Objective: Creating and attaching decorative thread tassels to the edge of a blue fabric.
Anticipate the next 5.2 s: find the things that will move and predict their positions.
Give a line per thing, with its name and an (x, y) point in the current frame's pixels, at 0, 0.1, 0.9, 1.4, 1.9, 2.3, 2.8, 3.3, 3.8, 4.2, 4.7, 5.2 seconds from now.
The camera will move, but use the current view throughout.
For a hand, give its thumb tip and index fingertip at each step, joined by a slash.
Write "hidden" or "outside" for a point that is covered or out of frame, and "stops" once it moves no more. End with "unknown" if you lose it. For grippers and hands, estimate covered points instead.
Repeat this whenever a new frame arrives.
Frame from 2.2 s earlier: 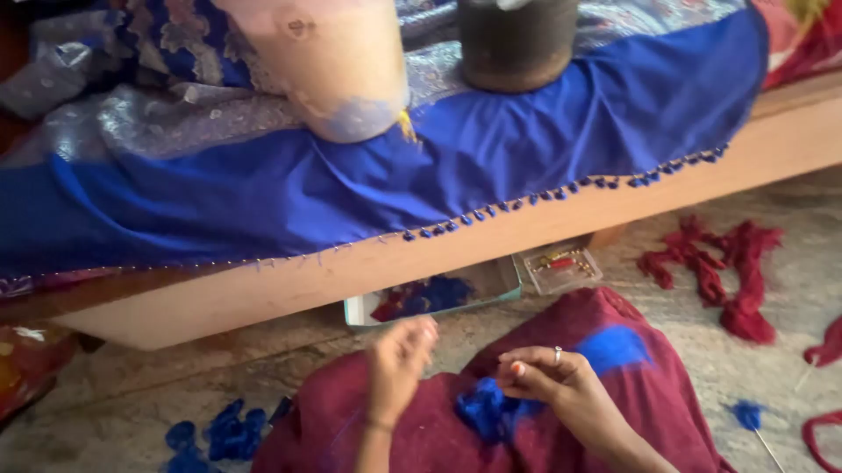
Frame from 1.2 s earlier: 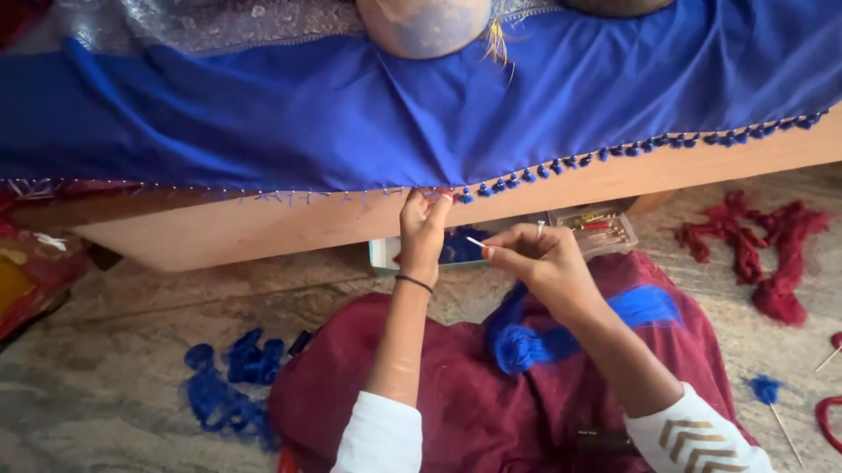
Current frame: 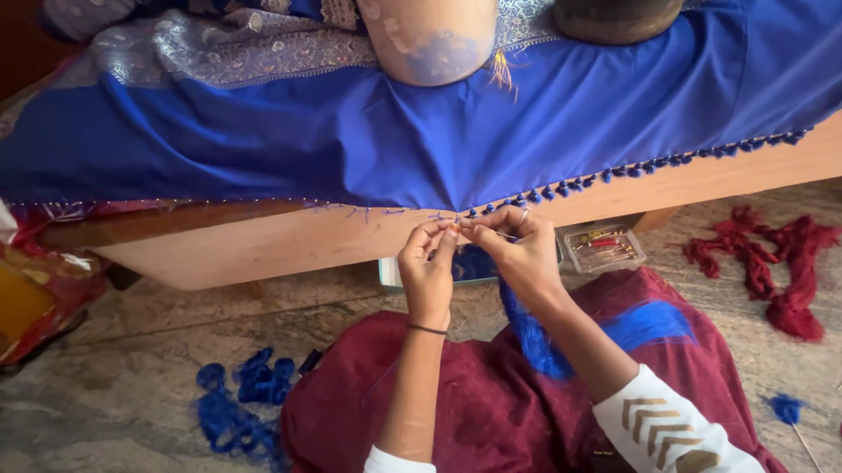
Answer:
long blue silk thread bundle: (546, 352) (547, 352) (543, 344) (527, 336) (543, 329) (554, 337) (555, 321) (541, 303) (553, 330) (557, 325) (572, 335) (539, 318)
left hand: (452, 230)/(452, 226) (452, 229)/(453, 225) (453, 229)/(456, 226) (462, 226)/(457, 228) (471, 224)/(478, 208) (473, 219)/(483, 209) (471, 211)/(487, 214) (471, 229)/(486, 221) (477, 217)/(494, 214) (477, 217)/(495, 219) (485, 214)/(502, 183) (476, 221)/(490, 193)
right hand: (472, 228)/(469, 222) (474, 226)/(472, 226) (472, 224)/(469, 221) (465, 225)/(468, 215) (487, 215)/(487, 210) (483, 216)/(472, 205) (499, 203)/(480, 188) (491, 199)/(483, 194) (504, 200)/(491, 197) (500, 181)/(489, 171) (493, 195)/(489, 201) (487, 189)/(482, 199)

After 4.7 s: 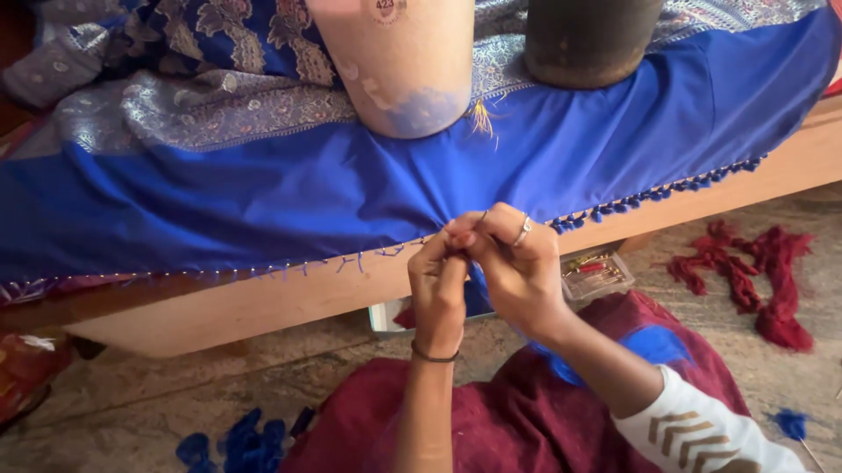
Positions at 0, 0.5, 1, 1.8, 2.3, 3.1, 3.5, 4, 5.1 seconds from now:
long blue silk thread bundle: (559, 368) (525, 352) (541, 350) (536, 348) (488, 306) (463, 228) (471, 236) (470, 242) (469, 242)
long sewing needle: hidden hidden (434, 157) (439, 164) (467, 45) (475, 69) (494, 72) (492, 78) (476, 85)
left hand: (463, 251)/(477, 221) (456, 259)/(467, 231) (441, 239)/(459, 247) (448, 250)/(465, 256) (448, 255)/(468, 263) (472, 252)/(472, 249) (474, 275)/(459, 253) (472, 277)/(442, 265) (478, 273)/(458, 264)
right hand: (469, 234)/(466, 240) (464, 228)/(459, 237) (429, 167)/(418, 166) (432, 173)/(422, 175) (472, 8)/(467, 27) (468, 42)/(454, 50) (484, 57)/(474, 65) (483, 72)/(470, 76) (463, 83)/(450, 89)

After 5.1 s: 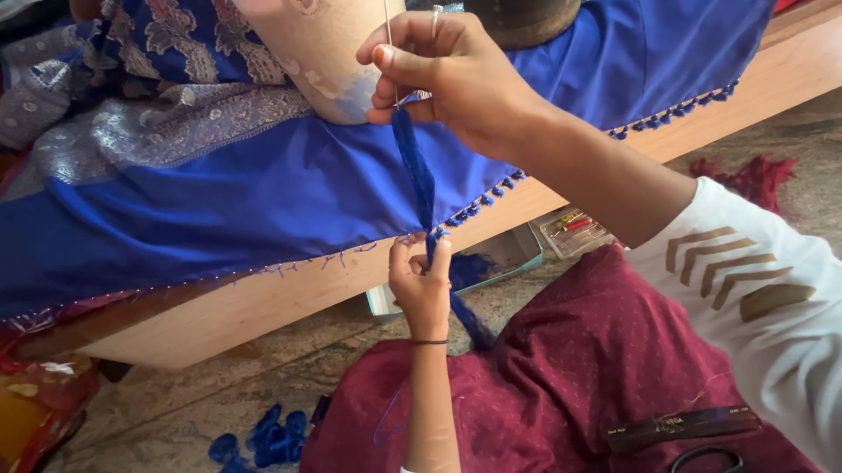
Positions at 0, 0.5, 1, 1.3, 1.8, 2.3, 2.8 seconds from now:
long blue silk thread bundle: (425, 210) (430, 210) (430, 219) (430, 218) (429, 221) (429, 228) (432, 230)
long sewing needle: (391, 53) (398, 58) (399, 68) (394, 89) (392, 109) (399, 102) (386, 87)
left hand: (446, 241)/(428, 235) (448, 250)/(446, 247) (464, 245)/(462, 239) (447, 231)/(446, 229) (445, 233)/(442, 239) (455, 247)/(449, 247) (401, 235)/(391, 220)
right hand: (377, 52)/(367, 60) (387, 59)/(376, 65) (386, 71)/(375, 75) (383, 90)/(372, 97) (382, 111)/(372, 119) (387, 103)/(376, 112) (374, 90)/(362, 98)

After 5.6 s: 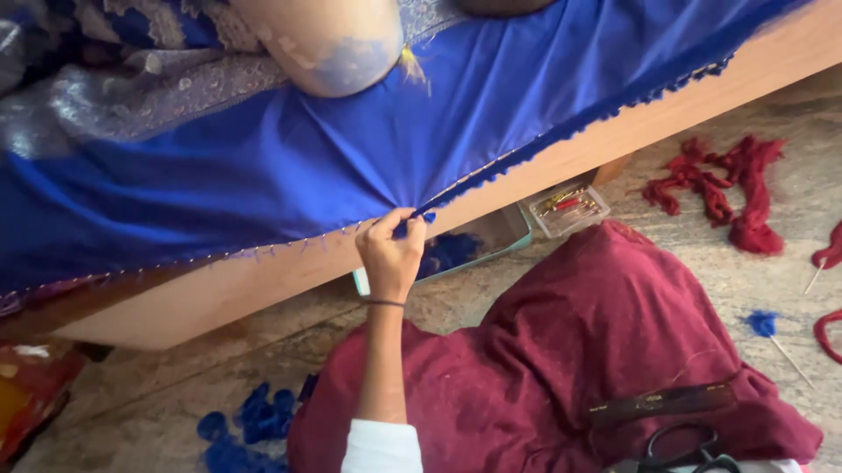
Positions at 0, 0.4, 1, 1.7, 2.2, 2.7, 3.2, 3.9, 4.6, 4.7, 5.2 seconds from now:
long blue silk thread bundle: (579, 125) (578, 228) (517, 299) (516, 291) (428, 270) (487, 326) (466, 311) (484, 319) (509, 292) (512, 291) (516, 311)
left hand: (414, 213)/(412, 211) (397, 223)/(403, 209) (402, 224)/(412, 214) (413, 233)/(426, 221) (407, 237)/(393, 235) (410, 247)/(394, 251) (395, 249)/(399, 232) (404, 232)/(426, 234) (405, 238)/(413, 239) (404, 240)/(413, 240) (403, 239)/(419, 234)

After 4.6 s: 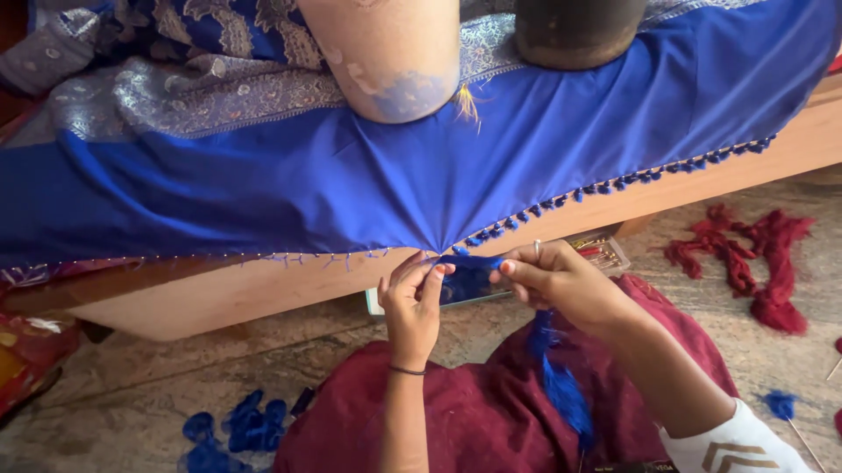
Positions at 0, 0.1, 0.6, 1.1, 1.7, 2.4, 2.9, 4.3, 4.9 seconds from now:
long blue silk thread bundle: (541, 339) (544, 339) (542, 357) (498, 371) (498, 343) (517, 323) (509, 341) (506, 350) (506, 354)
dark brown comb: (631, 468) (631, 468) hidden hidden hidden (620, 456) (549, 319) (525, 282) (527, 301)
left hand: (441, 267)/(448, 269) (439, 269)/(447, 270) (435, 266)/(452, 263) (432, 273)/(447, 265) (437, 249)/(451, 243) (442, 242)/(457, 243) (440, 240)/(457, 236) (440, 243)/(450, 243) (440, 248)/(454, 250)
right hand: (506, 266)/(494, 284) (503, 269)/(491, 284) (477, 355)/(463, 312) (436, 259)/(427, 269) (448, 263)/(444, 255) (630, 456)/(619, 430) (567, 334)/(563, 318) (506, 254)/(490, 248) (501, 284)/(479, 276)

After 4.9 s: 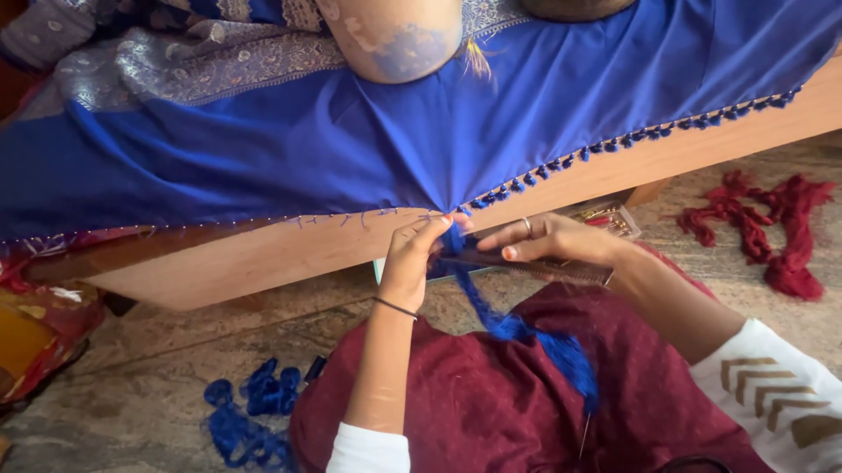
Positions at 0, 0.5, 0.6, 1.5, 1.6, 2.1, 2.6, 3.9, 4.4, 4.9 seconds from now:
long blue silk thread bundle: (513, 328) (514, 319) (514, 324) (515, 316) (513, 312) (453, 244) (524, 318) (540, 315) (537, 306) (540, 302)
dark brown comb: (526, 265) (656, 324) stops
left hand: (445, 222)/(459, 224) (453, 244)/(465, 245) (452, 245)/(463, 248) (459, 228)/(463, 226) (457, 232)/(456, 225) (450, 224)/(458, 233) (459, 225)/(471, 225) (465, 219)/(471, 219) (458, 214)/(465, 212) (456, 208)/(464, 211)
right hand: (508, 258)/(486, 251) (575, 305)/(570, 287) (544, 267)/(533, 255) (471, 252)/(458, 231) (457, 225)/(443, 218) (457, 240)/(445, 246) (494, 236)/(480, 224) unknown

